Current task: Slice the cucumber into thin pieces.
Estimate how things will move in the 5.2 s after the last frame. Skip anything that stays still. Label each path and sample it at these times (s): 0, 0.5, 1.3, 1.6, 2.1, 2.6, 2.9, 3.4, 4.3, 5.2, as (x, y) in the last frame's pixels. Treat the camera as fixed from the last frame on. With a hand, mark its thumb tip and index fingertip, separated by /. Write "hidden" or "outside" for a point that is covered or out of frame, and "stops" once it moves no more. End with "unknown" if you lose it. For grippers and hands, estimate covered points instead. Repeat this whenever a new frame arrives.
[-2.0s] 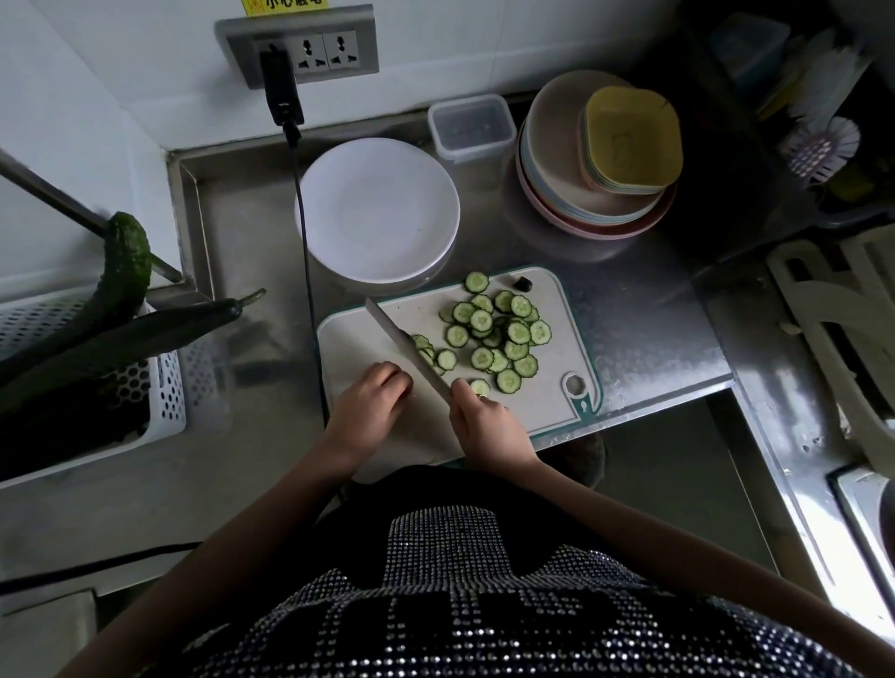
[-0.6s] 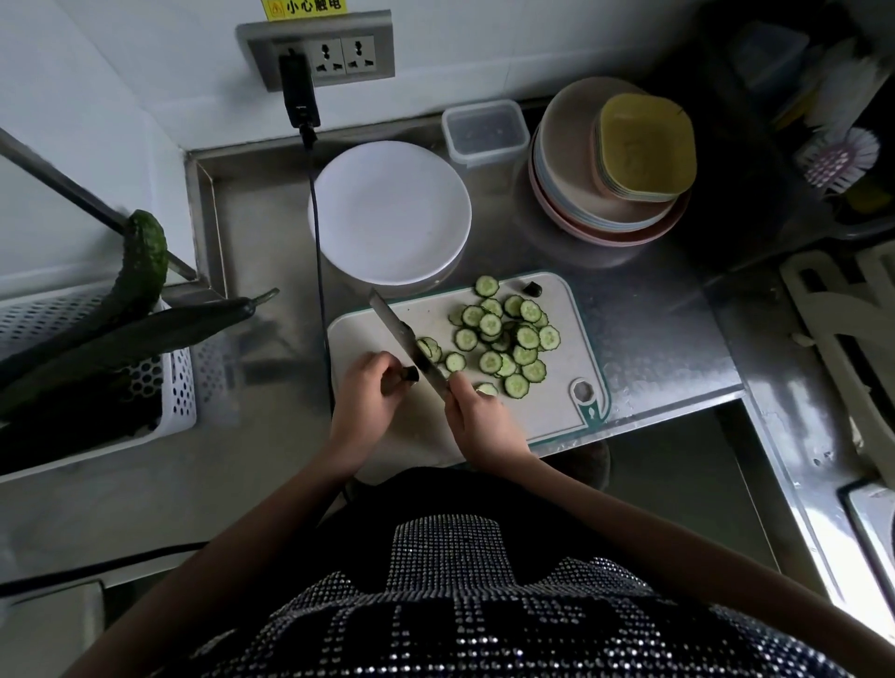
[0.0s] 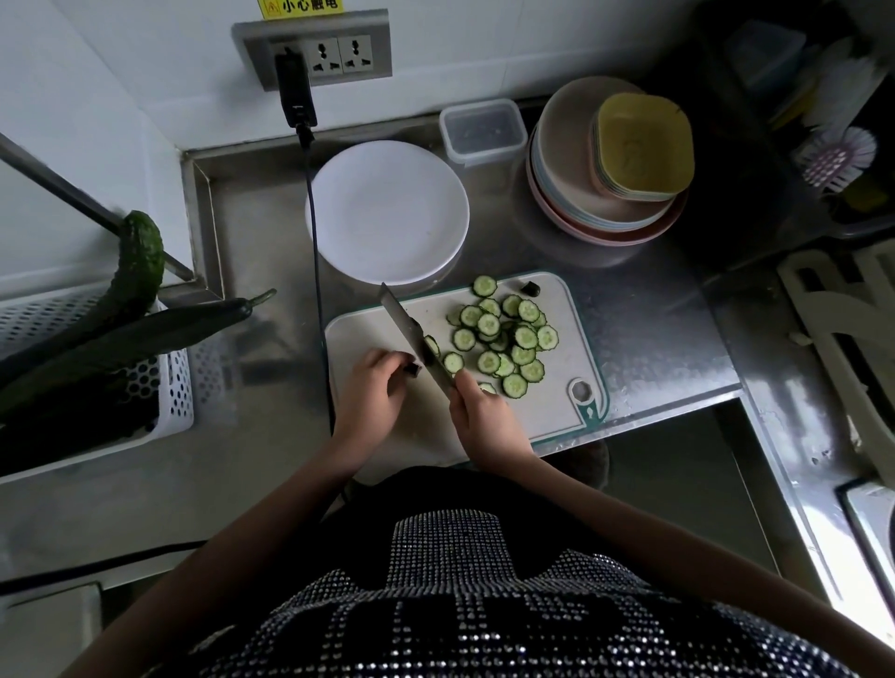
kitchen cleaver with black handle: (422, 347) (419, 350) (414, 351) (414, 357) (441, 350) (479, 373) (485, 383) (493, 403) (504, 412) (538, 354)
left hand: (396, 378)/(410, 360) (414, 373)/(403, 367) (403, 372)/(404, 365) (399, 371)/(401, 364) (415, 372)/(414, 359) (439, 392)/(451, 370) (458, 418)/(461, 383) (483, 404)/(468, 354) (498, 404)/(496, 365) (397, 364)/(395, 336)
right hand: (452, 393)/(459, 398) (450, 395)/(456, 393) (448, 398)/(450, 391) (449, 400)/(449, 394) (467, 392)/(474, 397) (501, 406)/(514, 380) (509, 412)/(521, 383) (512, 424)/(528, 397) (517, 465)/(536, 419) (575, 410)/(576, 387)

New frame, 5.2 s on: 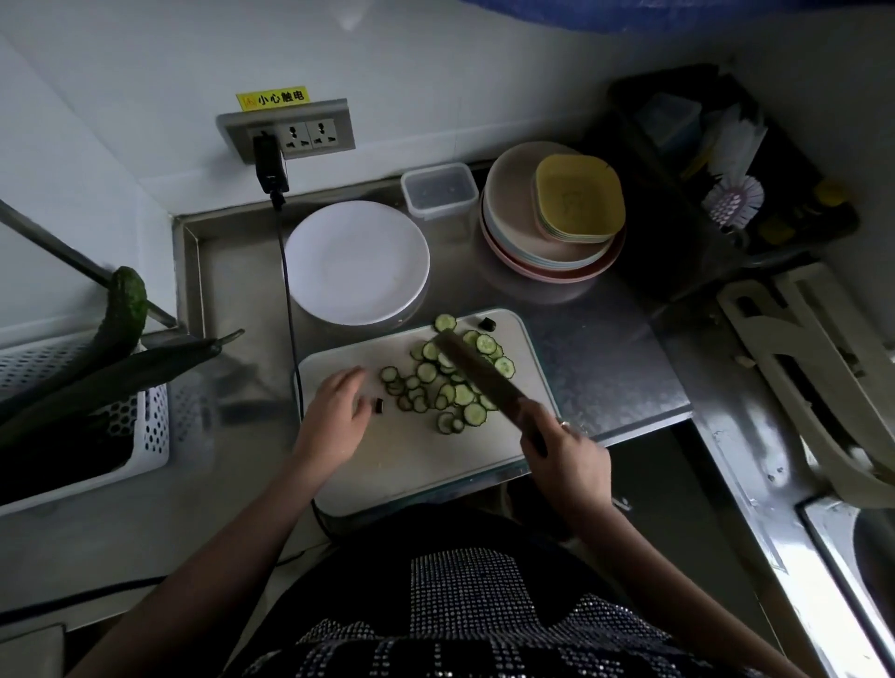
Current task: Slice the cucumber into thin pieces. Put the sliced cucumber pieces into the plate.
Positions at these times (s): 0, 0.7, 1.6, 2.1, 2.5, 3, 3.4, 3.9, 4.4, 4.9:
kitchen cleaver with black handle: (489, 382) (502, 323) (470, 316) (493, 333) (499, 345) (486, 340) (497, 344) (517, 373) (522, 400) (485, 403)
left hand: (363, 397)/(361, 371) (385, 417)/(380, 401) (419, 408)/(413, 373) (460, 329)/(438, 298) (442, 336)/(434, 308) (428, 360)/(427, 316) (380, 330)/(382, 294) (404, 367)/(402, 332) (464, 428)/(444, 345) (478, 422)/(468, 361)
right hand: (525, 432)/(526, 411) (521, 343)/(511, 327) (510, 344)/(497, 327) (521, 349)/(510, 343) (525, 363)/(509, 354) (508, 374)/(501, 368) (516, 379)/(509, 376) (534, 407)/(526, 413) (533, 437)/(527, 446) (477, 442)/(476, 457)

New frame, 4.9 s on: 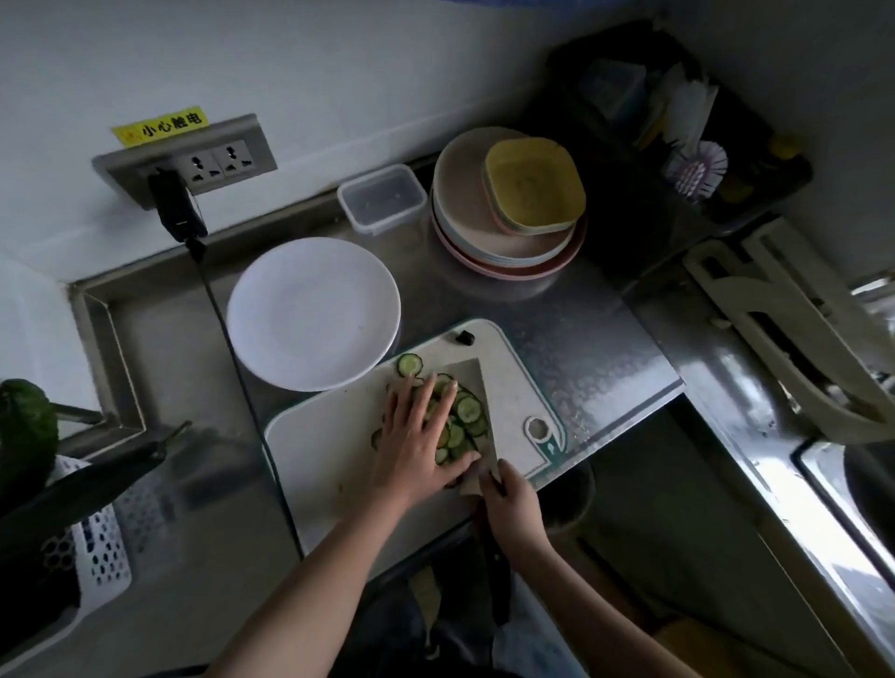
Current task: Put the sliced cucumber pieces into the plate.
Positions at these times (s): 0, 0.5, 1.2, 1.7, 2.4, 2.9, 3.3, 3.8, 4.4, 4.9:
kitchen cleaver with black handle: (480, 426) (480, 437) (352, 304) (376, 285) (419, 299) (499, 390) (475, 383) (477, 433) (435, 445) (412, 373)
pile of cucumber slices: (447, 419) (451, 395) (330, 279) (298, 298) (310, 311) stops
left hand: (478, 451)/(453, 385) (484, 413)/(472, 362) (354, 286)/(343, 277) (321, 277)/(323, 263) (337, 334)/(316, 303) (430, 373)/(410, 337) (418, 425)/(409, 398) (447, 467)/(397, 400) (431, 423)/(415, 391) (401, 344)/(389, 309)
right hand: (481, 471)/(483, 487) (478, 456)/(477, 477) (363, 323)/(353, 334) (390, 302)/(391, 321) (440, 326)/(442, 345) (521, 419)/(524, 441) (498, 404)/(504, 422) (494, 458)/(496, 481) (437, 474)/(434, 499) (413, 405)/(408, 435)

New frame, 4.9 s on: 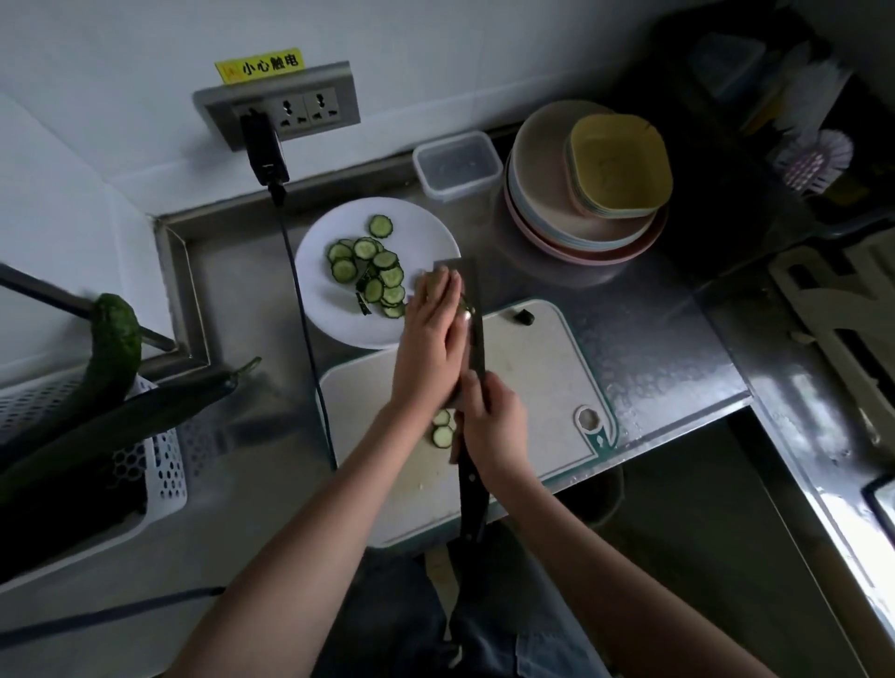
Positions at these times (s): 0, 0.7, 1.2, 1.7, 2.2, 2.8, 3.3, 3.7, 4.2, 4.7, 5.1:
kitchen cleaver with black handle: (473, 343) (461, 319) (489, 314) (513, 387) (459, 425) (437, 317) (440, 303) (506, 363) (520, 389) (514, 387) (496, 381)
left hand: (466, 311)/(457, 275) (433, 327)/(441, 295) (412, 341)/(400, 308) (438, 425)/(407, 394) (444, 411)/(419, 389) (439, 301)/(420, 258) (416, 318)/(399, 285) (389, 353)/(364, 315) (378, 366)/(366, 370) (342, 312)/(350, 319) (403, 357)/(401, 361)
right hand: (470, 374)/(461, 403) (473, 341)/(472, 369) (500, 337)/(498, 363) (528, 400)/(532, 431) (472, 448)/(473, 474) (453, 334)/(447, 368) (460, 314)/(456, 347) (527, 365)/(536, 403) (545, 394)/(553, 435) (537, 395)/(542, 423) (524, 387)/(535, 412)

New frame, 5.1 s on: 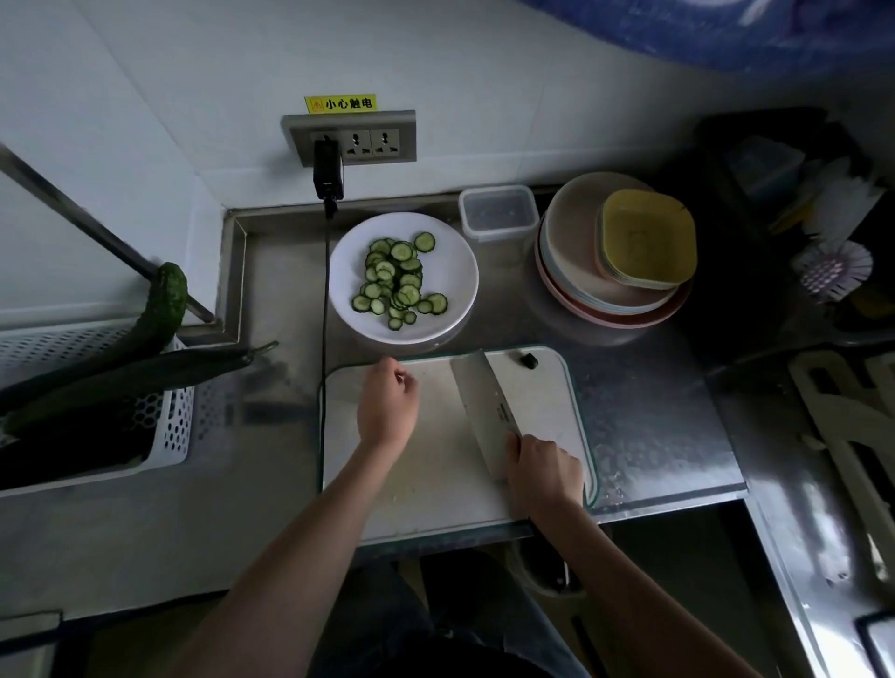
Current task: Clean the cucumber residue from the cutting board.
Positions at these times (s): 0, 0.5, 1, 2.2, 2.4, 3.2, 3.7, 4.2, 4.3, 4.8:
kitchen cleaver with black handle: (489, 415) (584, 373) (522, 400) (474, 431) (508, 445) (354, 459) (485, 436) (576, 433) (592, 429) (678, 398)
white cutting board with green rim: (454, 443) (454, 443) (454, 443) (454, 443) (454, 443) (454, 443) (458, 441) (547, 434) (561, 438) (564, 431)
small dark cucumber end piece: (527, 361) (527, 361) (456, 427) (420, 512) (420, 512) (420, 512) hidden hidden hidden hidden
black power cord: (324, 356) (305, 369) (286, 383) (316, 356) stops
left hand: (407, 373)/(405, 376) (336, 433)/(329, 422) (307, 458)/(308, 436) (401, 493)/(415, 479) (434, 524)/(438, 505) (313, 448)/(310, 421) (376, 455)/(337, 409) (473, 440)/(433, 392) (486, 449)/(447, 401) (622, 465)/(609, 407)
right hand: (513, 426)/(522, 454) (597, 385)/(597, 397) (549, 440)/(556, 442) (479, 457)/(472, 485) (510, 470)/(499, 500) (369, 495)/(374, 522) (495, 478)/(495, 503) (591, 464)/(596, 487) (613, 460)/(618, 482) (694, 438)/(691, 427)

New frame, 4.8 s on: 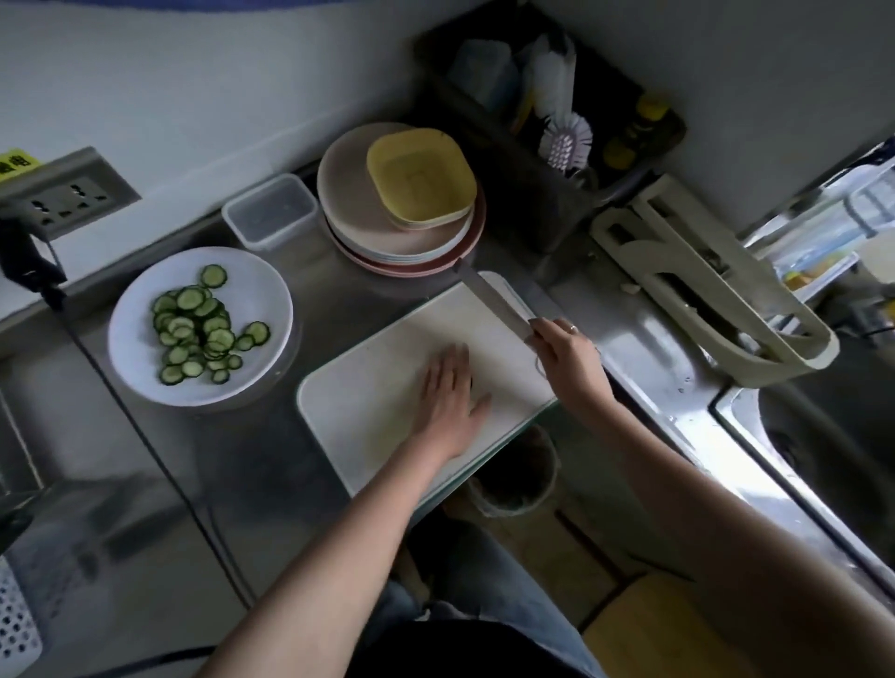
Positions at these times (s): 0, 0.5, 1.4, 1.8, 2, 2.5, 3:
kitchen cleaver with black handle: (506, 310) (551, 304) (578, 432) (525, 358) (495, 347) (407, 370) (383, 380)
white cutting board with green rim: (431, 386) (431, 386) (444, 400) (436, 403) (403, 407) (340, 423) (327, 425)
left hand: (491, 392)/(460, 346) (554, 444)/(573, 435) (354, 425)/(333, 409) (397, 438)/(366, 403) (360, 448)/(327, 409) (302, 473)/(268, 440) (288, 495)/(253, 436)
right hand: (532, 338)/(527, 329) (576, 345)/(576, 345) (620, 433)/(596, 417) (564, 374)/(548, 364) (531, 362)/(514, 350) (446, 379)/(427, 358) (419, 379)/(406, 361)

